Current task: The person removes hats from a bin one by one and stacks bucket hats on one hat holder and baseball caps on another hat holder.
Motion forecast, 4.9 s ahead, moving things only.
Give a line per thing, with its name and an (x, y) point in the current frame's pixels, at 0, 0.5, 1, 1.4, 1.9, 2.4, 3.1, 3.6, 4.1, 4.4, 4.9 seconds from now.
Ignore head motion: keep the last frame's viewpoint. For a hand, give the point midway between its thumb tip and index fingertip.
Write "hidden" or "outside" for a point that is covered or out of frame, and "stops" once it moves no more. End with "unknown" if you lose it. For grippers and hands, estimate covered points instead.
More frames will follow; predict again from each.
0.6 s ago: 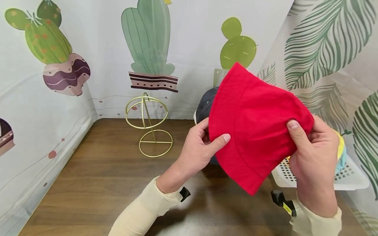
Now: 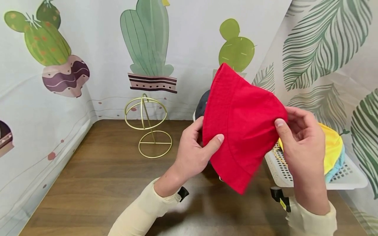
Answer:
red bucket hat: (241, 126) (228, 120) (234, 112) (237, 118) (240, 122) (240, 123) (248, 119) (247, 117) (241, 111) (243, 106) (243, 106)
left hand: (217, 131) (215, 138) (226, 153) (230, 159) (225, 156) (220, 151) (199, 133) (183, 120) (171, 108) stops
right hand: (276, 114) (244, 141) (225, 152) (229, 149) (234, 146) (230, 143) (254, 137) (276, 128) (296, 119) (294, 116) (280, 116)

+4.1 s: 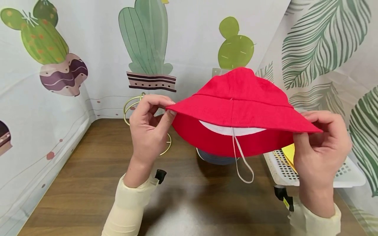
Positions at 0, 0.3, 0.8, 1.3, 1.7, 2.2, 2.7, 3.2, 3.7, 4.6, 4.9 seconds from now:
red bucket hat: (241, 110) (242, 105) (243, 105) (237, 105) (232, 105) (226, 103) (217, 98) (193, 91) (167, 92) (148, 101) (147, 104)
left hand: (170, 107) (171, 107) (170, 106) (169, 107) (170, 107) (167, 97) (159, 93) (141, 85) (121, 83) (113, 95) (113, 100)
right hand: (295, 118) (294, 115) (280, 115) (281, 110) (276, 110) (270, 110) (259, 107) (234, 99) (206, 101) (177, 109) (174, 112)

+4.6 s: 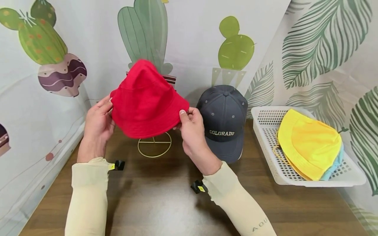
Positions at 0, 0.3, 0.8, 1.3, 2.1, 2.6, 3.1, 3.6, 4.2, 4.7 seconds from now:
red bucket hat: (148, 102) (146, 104) (146, 110) (146, 115) (149, 121) stops
left hand: (112, 95) (112, 100) (116, 107) (118, 114) (122, 120) (121, 120) (122, 120) (118, 117) (108, 101) (108, 94)
right hand: (177, 110) (174, 112) (172, 117) (171, 121) (172, 128) (172, 130) (173, 129) (174, 125) (174, 119) (174, 115)

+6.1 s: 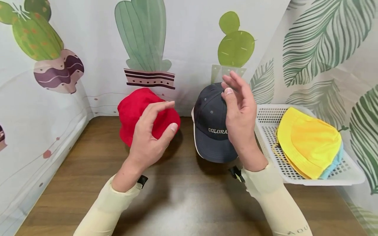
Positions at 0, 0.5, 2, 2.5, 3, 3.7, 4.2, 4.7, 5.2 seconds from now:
yellow bucket hat: (308, 143) (308, 143) (308, 143) (308, 143) (308, 143) (308, 143) (302, 137) stops
left hand: (171, 114) (199, 127) (258, 164) (269, 171) (275, 176) stops
right hand: (224, 81) (258, 75) (303, 88) (318, 96) (339, 108) unknown

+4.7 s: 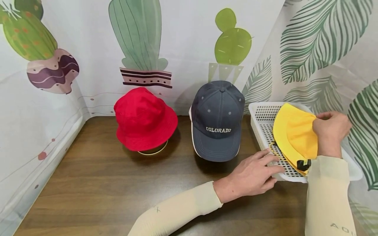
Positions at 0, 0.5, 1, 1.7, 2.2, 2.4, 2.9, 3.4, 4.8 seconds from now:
yellow bucket hat: (298, 136) (297, 137) (296, 136) (297, 132) (299, 124) (301, 121) (304, 116) (308, 111) hidden
right hand: (312, 121) (315, 123) (311, 117) (308, 110) (310, 103) (314, 101) (318, 98) (325, 95) (345, 103)

